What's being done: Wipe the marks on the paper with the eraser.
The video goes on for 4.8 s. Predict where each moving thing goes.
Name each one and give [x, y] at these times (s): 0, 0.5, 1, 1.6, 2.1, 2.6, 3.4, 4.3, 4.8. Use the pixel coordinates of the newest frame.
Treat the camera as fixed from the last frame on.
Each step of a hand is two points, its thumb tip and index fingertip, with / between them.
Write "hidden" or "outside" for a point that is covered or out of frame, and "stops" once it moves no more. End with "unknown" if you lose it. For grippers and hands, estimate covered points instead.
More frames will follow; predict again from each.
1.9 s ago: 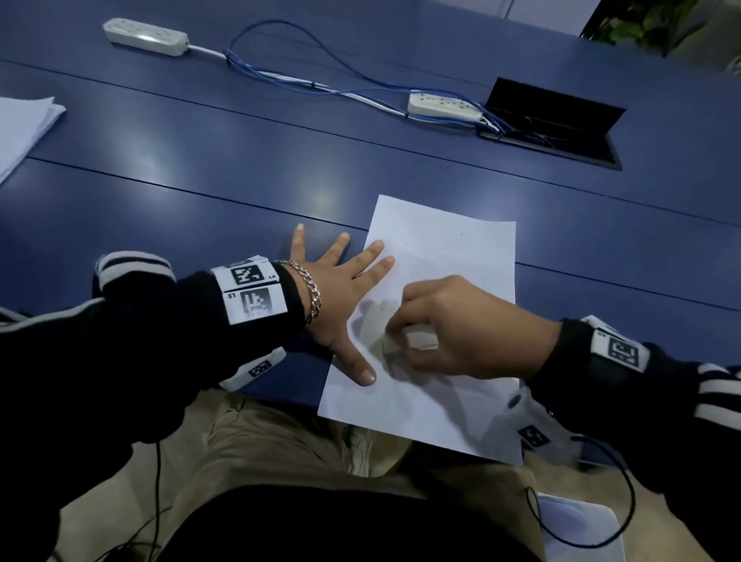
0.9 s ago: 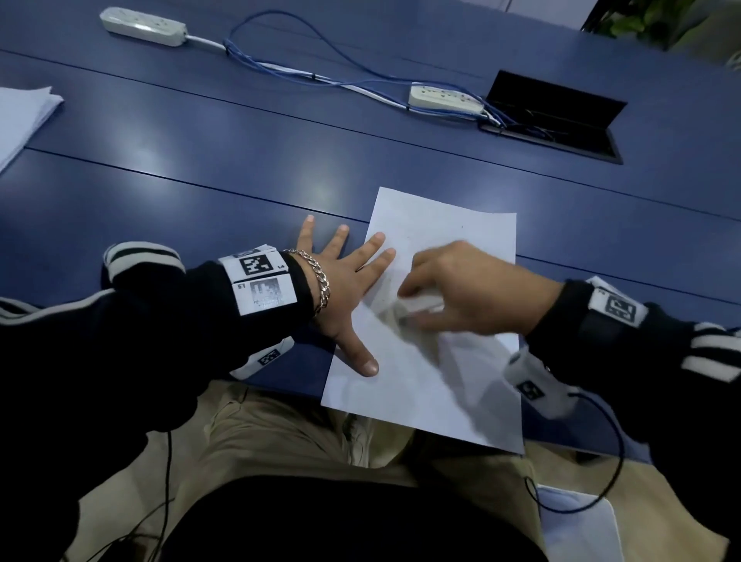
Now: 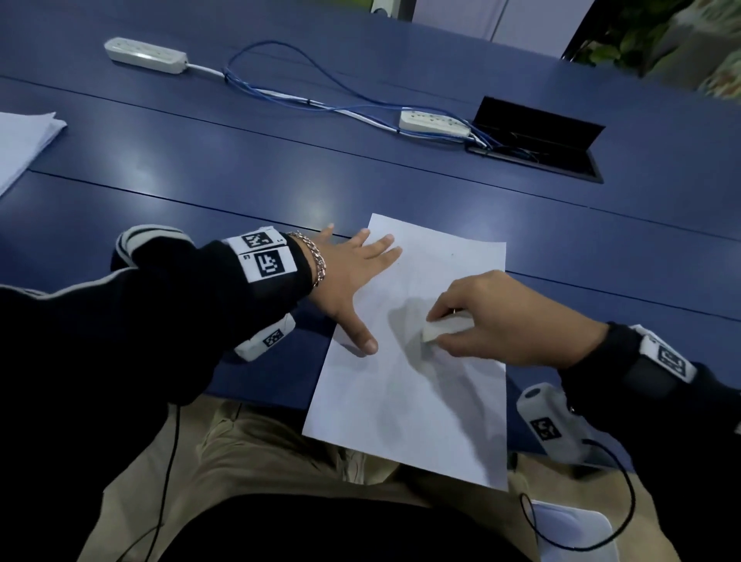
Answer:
white eraser: [447, 328] [413, 298] [415, 308] [457, 321] [429, 293] [404, 327] [400, 322] [399, 327] [410, 322]
white paper sheet with faint marks: [423, 342] [422, 341] [422, 341] [418, 316] [410, 313] stops
left hand: [374, 351]/[393, 246] [369, 359]/[384, 245] [370, 359]/[385, 244] [377, 345]/[394, 255] [360, 368]/[381, 255] stops
right hand: [437, 341]/[429, 323] [401, 308]/[399, 292] [404, 319]/[396, 308] [442, 330]/[437, 312] [417, 304]/[410, 285] [386, 342]/[384, 330] [391, 335]/[388, 325] [393, 343]/[391, 336] [401, 343]/[394, 332]

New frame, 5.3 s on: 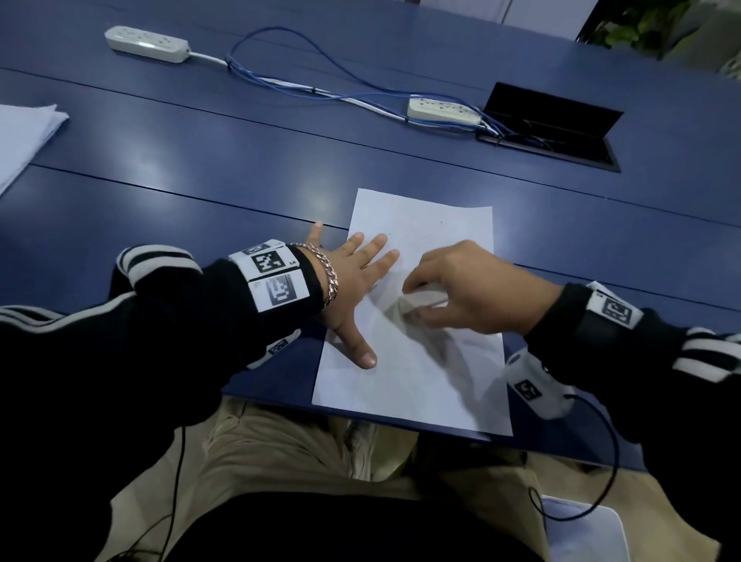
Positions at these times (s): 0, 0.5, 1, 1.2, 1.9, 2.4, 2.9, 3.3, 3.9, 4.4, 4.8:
white eraser: [423, 300] [427, 300] [429, 336] [458, 296] [415, 253] [417, 261] [412, 262] [455, 256] [422, 271] [423, 281] [431, 288]
white paper sheet with faint marks: [419, 307] [419, 305] [419, 305] [418, 303] [411, 344] stops
left hand: [372, 368]/[390, 249] [373, 370]/[396, 252] [372, 369]/[395, 251] [371, 370]/[395, 254] [389, 367]/[386, 245] [393, 366]/[384, 244] [393, 366]/[384, 243] [400, 351]/[396, 236] [394, 350]/[391, 234] stops
right hand: [411, 316]/[409, 303] [412, 315]/[411, 299] [417, 349]/[410, 332] [444, 309]/[436, 283] [409, 262]/[404, 247] [407, 275]/[405, 261] [403, 272]/[404, 259] [445, 263]/[447, 252] [415, 282]/[410, 267] [415, 290]/[408, 278] [423, 300]/[414, 286]

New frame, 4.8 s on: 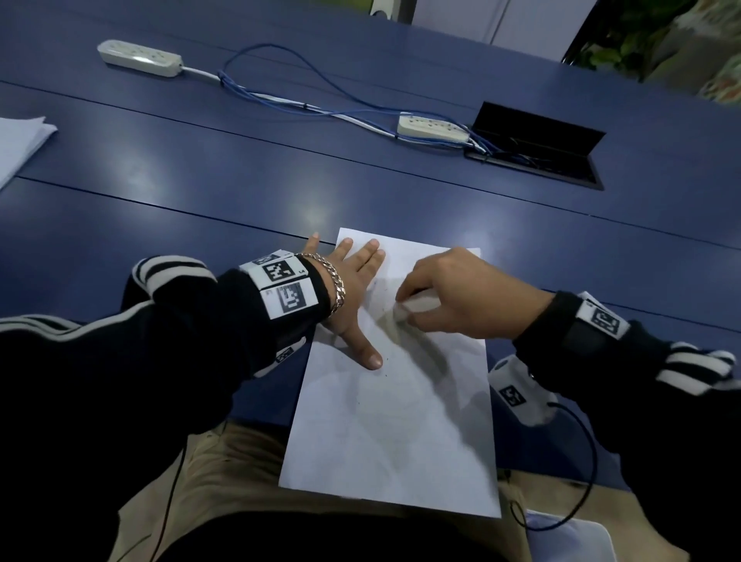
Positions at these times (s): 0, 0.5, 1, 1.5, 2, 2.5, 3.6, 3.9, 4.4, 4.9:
white eraser: [417, 305] [454, 308] [411, 296] [402, 316] [406, 348] [476, 365] [382, 296] [388, 269] [380, 284] [407, 262]
white paper sheet with faint marks: [401, 363] [395, 358] [394, 357] [394, 358] [394, 358] [399, 360] [421, 376] [422, 376] [421, 377] [430, 377]
left hand: [381, 366]/[378, 249] [369, 380]/[382, 267] [365, 390]/[380, 264] [365, 390]/[378, 265] [365, 391]/[380, 265] [388, 369]/[366, 266] [352, 339]/[394, 237] stops
right hand: [408, 317]/[400, 302] [442, 319]/[439, 304] [399, 308]/[396, 291] [394, 331]/[389, 318] [396, 362]/[389, 342] [461, 377]/[457, 356] [380, 310]/[375, 303] [379, 281]/[374, 271] [370, 294]/[373, 286] [394, 270]/[396, 257]

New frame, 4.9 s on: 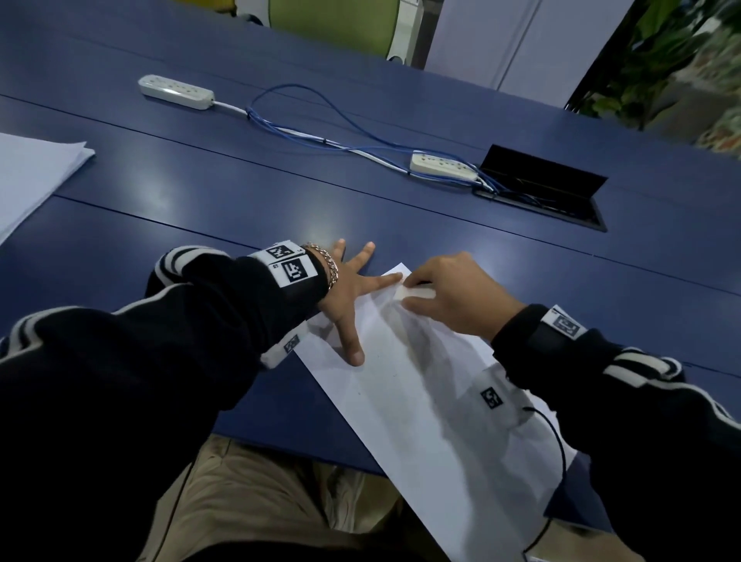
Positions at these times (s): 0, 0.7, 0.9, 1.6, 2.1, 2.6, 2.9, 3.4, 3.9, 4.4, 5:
white eraser: [417, 293] [407, 316] [403, 313] [415, 290] [413, 303] [406, 316] [415, 307] [427, 320] [519, 358] [506, 430] [507, 414]
white paper sheet with faint marks: [435, 409] [436, 409] [433, 408] [430, 413] [429, 418] [429, 419] [427, 422] [425, 415] [410, 387] [414, 368] [400, 340]
left hand: [363, 368]/[401, 270] [370, 379]/[398, 272] [373, 381]/[400, 270] [372, 382]/[403, 272] [369, 386]/[397, 275] [369, 387]/[396, 275] [367, 386]/[398, 275] [366, 386]/[396, 277] [368, 313]/[384, 236] [358, 353]/[373, 309] [362, 373]/[409, 342]
right hand: [404, 300]/[406, 288] [400, 330]/[398, 323] [398, 327]/[391, 318] [406, 303]/[404, 294] [403, 311]/[409, 307] [401, 330]/[403, 320] [407, 322]/[411, 313] [413, 330]/[411, 305] [506, 367]/[494, 341] [494, 444]/[482, 417] [492, 425]/[485, 402]

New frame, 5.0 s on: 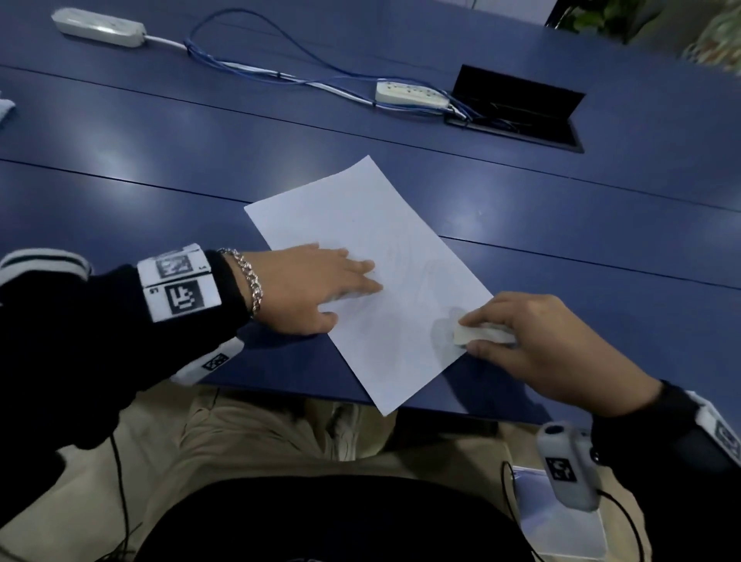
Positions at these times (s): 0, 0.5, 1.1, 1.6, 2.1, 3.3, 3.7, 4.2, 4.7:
white eraser: [483, 335] [453, 279] [435, 274] [438, 268] [441, 279] [464, 279] [445, 323] [388, 264] [373, 292]
white paper sheet with faint marks: [374, 276] [369, 320] [367, 316] [367, 317] [360, 311] [366, 317] [365, 327] [371, 327] [372, 327]
left hand: [338, 312]/[384, 278] [407, 344]/[407, 251] [406, 360]/[406, 251] [405, 361]/[406, 252] [406, 369]/[410, 250] [326, 292]/[307, 205] [322, 328]/[317, 232] [351, 333]/[365, 230] [355, 335]/[364, 228]
right hand: [468, 346]/[461, 327] [439, 290]/[438, 277] [424, 290]/[426, 275] [428, 280]/[429, 268] [432, 288]/[430, 274] [451, 285]/[448, 269] [428, 334]/[425, 315] [373, 277]/[378, 260] [375, 302]/[383, 294]

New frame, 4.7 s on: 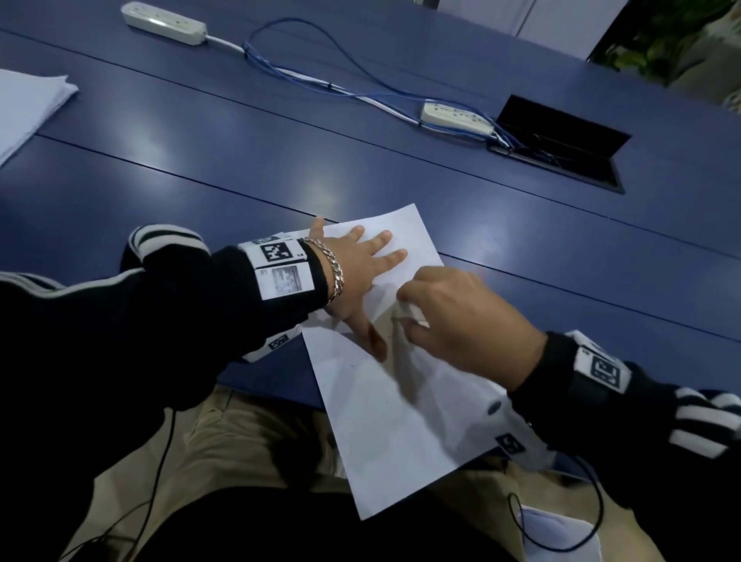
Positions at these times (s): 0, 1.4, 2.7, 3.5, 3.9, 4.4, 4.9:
white eraser: [409, 313] [417, 298] [430, 303] [434, 321] [426, 264] [412, 273] [395, 297]
white paper sheet with faint marks: [402, 348] [403, 348] [402, 346] [413, 347] [415, 358] stops
left hand: [386, 355]/[403, 246] [384, 355]/[398, 243] [386, 356]/[409, 251] [378, 343]/[392, 244] [366, 349]/[392, 243] [363, 349]/[386, 237] [366, 349]/[387, 237]
right hand: [410, 324]/[418, 317] [411, 312]/[421, 301] [421, 316]/[433, 309] [414, 336]/[418, 322] [411, 278]/[413, 264] [402, 285]/[403, 272] [393, 312]/[392, 305]

